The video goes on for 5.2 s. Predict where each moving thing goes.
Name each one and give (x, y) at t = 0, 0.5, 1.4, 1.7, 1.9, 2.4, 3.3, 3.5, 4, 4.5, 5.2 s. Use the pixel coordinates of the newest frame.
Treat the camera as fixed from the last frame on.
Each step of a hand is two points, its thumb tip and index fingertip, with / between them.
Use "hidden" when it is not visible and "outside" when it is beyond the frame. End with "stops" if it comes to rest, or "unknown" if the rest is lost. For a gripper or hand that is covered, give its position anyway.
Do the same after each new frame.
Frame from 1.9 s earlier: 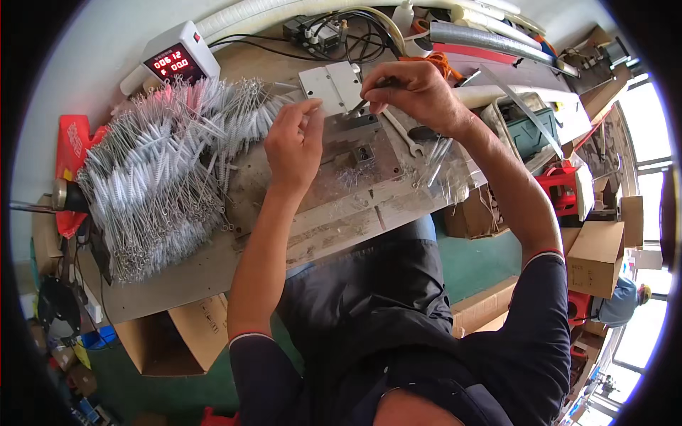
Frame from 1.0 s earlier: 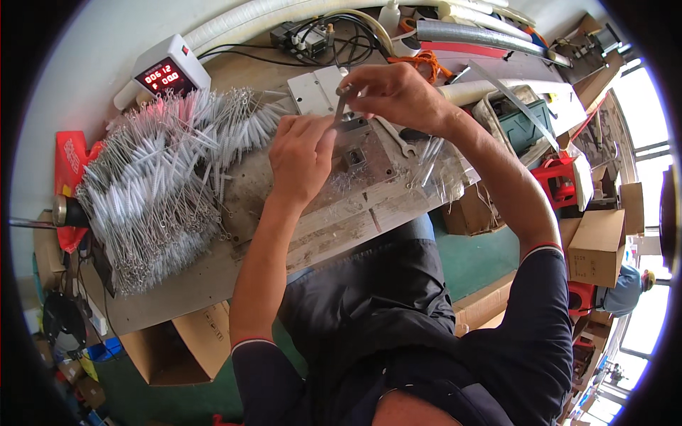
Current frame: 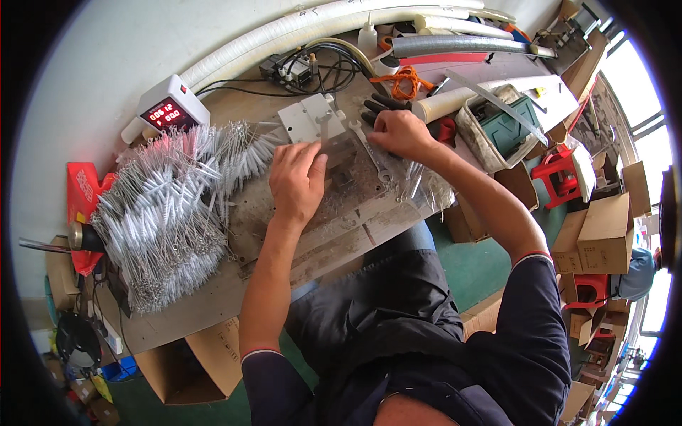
small steel open-end wrench: (323, 136) (321, 135) (317, 136) (318, 137) (319, 141) (320, 151) (304, 162) (302, 165) (308, 157) stops
larger steel open-end wrench: (369, 147) (371, 139) (415, 113) (426, 96) (418, 74) (377, 69) (314, 101) (310, 104) (373, 95) (366, 90) (373, 98)
left hand: (323, 157)/(319, 143) (319, 153)/(317, 139) (325, 159)/(313, 133) (328, 164)/(313, 138) (332, 166)/(312, 137) (332, 166)/(321, 147) (324, 171)/(309, 143) (325, 175)/(306, 147) (333, 171)/(305, 142) stops
right hand: (371, 139)/(380, 133) (372, 145)/(378, 141) (419, 141)/(406, 119) (429, 123)/(425, 111) (432, 108)/(432, 95) (389, 88)/(388, 83) (327, 122)/(321, 107) (326, 120)/(321, 107) (371, 118)/(371, 110) (359, 111)/(358, 97) (374, 119)/(374, 112)

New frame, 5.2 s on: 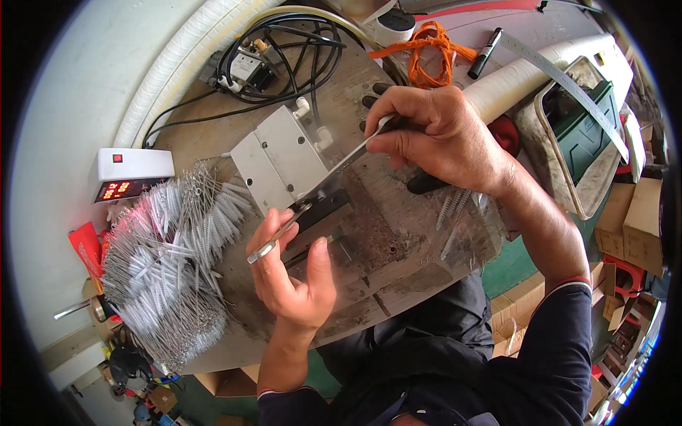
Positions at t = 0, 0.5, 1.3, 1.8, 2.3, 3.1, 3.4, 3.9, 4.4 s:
small steel open-end wrench: (277, 234) (279, 232) (282, 226) (281, 221) (289, 218) (300, 218) (288, 222) stops
larger steel open-end wrench: (350, 158) (353, 153) (360, 119) (395, 119) (365, 131) (355, 118) (382, 110) (363, 116) (409, 90)
left hand: (320, 239)/(269, 211) (319, 237)/(274, 211) (319, 234)/(281, 215) (317, 230)/(277, 205) (318, 226)/(285, 204) (305, 223)/(290, 203) (300, 226)/(287, 197) (308, 221)/(287, 196) (296, 222)/(278, 197)
right hand: (376, 146)/(375, 132) (380, 135)/(373, 121) (376, 76)/(364, 81) (390, 80)/(380, 70) (376, 149)/(370, 120) (380, 112)/(373, 104) (381, 93)/(378, 88) (366, 134)/(366, 110) (414, 135)/(416, 84)

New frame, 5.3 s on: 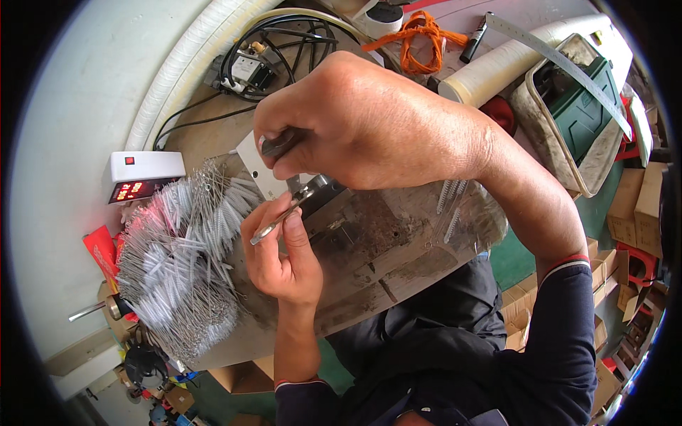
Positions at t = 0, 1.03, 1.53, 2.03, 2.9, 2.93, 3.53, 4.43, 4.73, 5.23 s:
larger steel open-end wrench: (283, 149) (293, 155) (332, 152) (328, 150) (240, 184) (240, 185) hidden hidden (325, 147) (333, 138)
left hand: (291, 214)/(284, 202) (289, 215)/(286, 205) (290, 212)/(287, 200) (290, 213)/(287, 205) (284, 214)/(277, 213) (284, 215)/(277, 212) (282, 218)/(265, 214) (285, 208)/(284, 203) stops
right hand: (284, 173)/(276, 151) (301, 169)/(292, 154) (340, 134)/(339, 137) (331, 154)/(328, 139) (282, 188)/(262, 172) (282, 189)/(261, 174) (254, 215)/(254, 190) (251, 169)/(271, 149) (317, 125)/(336, 119) (331, 98)/(343, 100)

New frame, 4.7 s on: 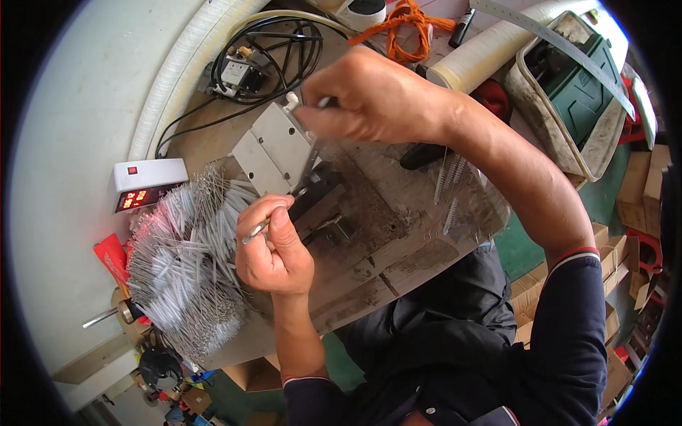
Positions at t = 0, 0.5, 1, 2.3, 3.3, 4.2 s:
small steel open-end wrench: (269, 219) (273, 213) (269, 221) (265, 221) hidden (289, 183)
left hand: (274, 208)/(276, 201) (281, 203)/(280, 199) (279, 207)/(274, 202) (279, 207)/(266, 202) (291, 205)/(294, 193) (289, 203)/(303, 181)
right hand: (305, 123)/(325, 115) (315, 95)/(329, 95) (288, 167)/(304, 147) (252, 210)/(246, 193) (280, 161)/(271, 147) (323, 134)/(320, 124)

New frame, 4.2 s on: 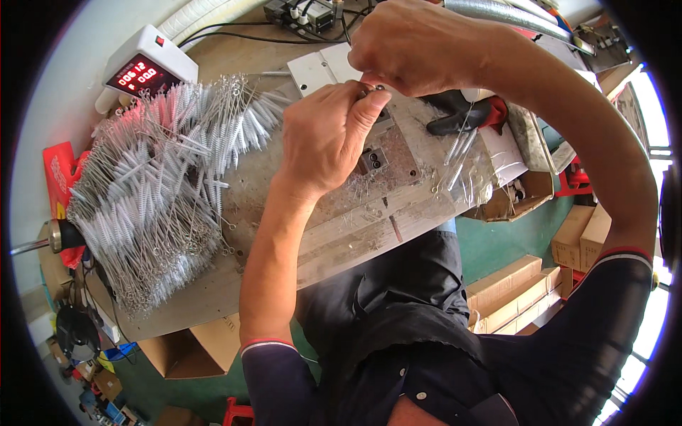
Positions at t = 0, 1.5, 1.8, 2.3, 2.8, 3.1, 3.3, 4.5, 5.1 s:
small steel open-end wrench: (375, 88) hidden hidden (335, 78) (397, 158) (419, 132) hidden hidden hidden
larger steel open-end wrench: hidden hidden hidden (423, 50) (447, 116) (469, 108) (479, 114) hidden (499, 108)
left hand: (386, 95)/(372, 98) (417, 75)/(392, 89) (402, 86)/(382, 88) (347, 90)/(345, 92) (400, 168)/(395, 167) (423, 140)/(416, 114) (422, 109)/(420, 77) (313, 169)/(303, 169) (418, 164)/(412, 161)
right hand: (393, 75)/(389, 69) (421, 63)/(422, 56) (407, 66)/(404, 70) (437, 75)/(448, 80) (456, 130)/(462, 127) (473, 127)/(480, 116) (480, 130)/(485, 118) (494, 129)/(503, 118) (486, 130)/(489, 123)

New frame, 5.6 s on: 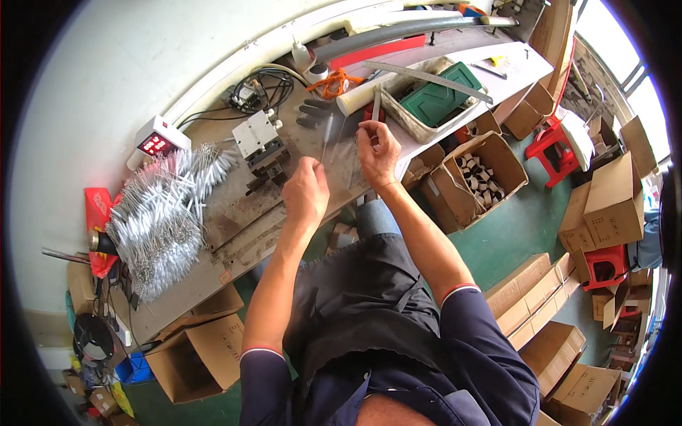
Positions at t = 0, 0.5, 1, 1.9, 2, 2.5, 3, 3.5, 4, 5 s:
thin wire brush with white bristles: hidden (349, 179) (332, 185) (289, 181) (285, 174) (281, 174) (280, 174) (256, 185) (256, 180) (276, 198)
left hand: (321, 168)/(316, 166) (314, 188)/(310, 188) (274, 203)/(273, 202) (235, 186)/(232, 184) (236, 184)/(233, 182) (237, 186)/(234, 185) (236, 185)/(232, 184) (242, 192)/(235, 191) (240, 195)/(238, 194) (261, 217)/(259, 215)
right hand: (360, 133)/(361, 127) (351, 156)/(350, 157) (337, 198)/(339, 195) (294, 190)/(301, 186) (290, 185)/(297, 181) (284, 183)/(293, 179) (284, 183)/(292, 179) (285, 177)/(293, 185) (287, 174)/(293, 181) (290, 186)/(286, 182)

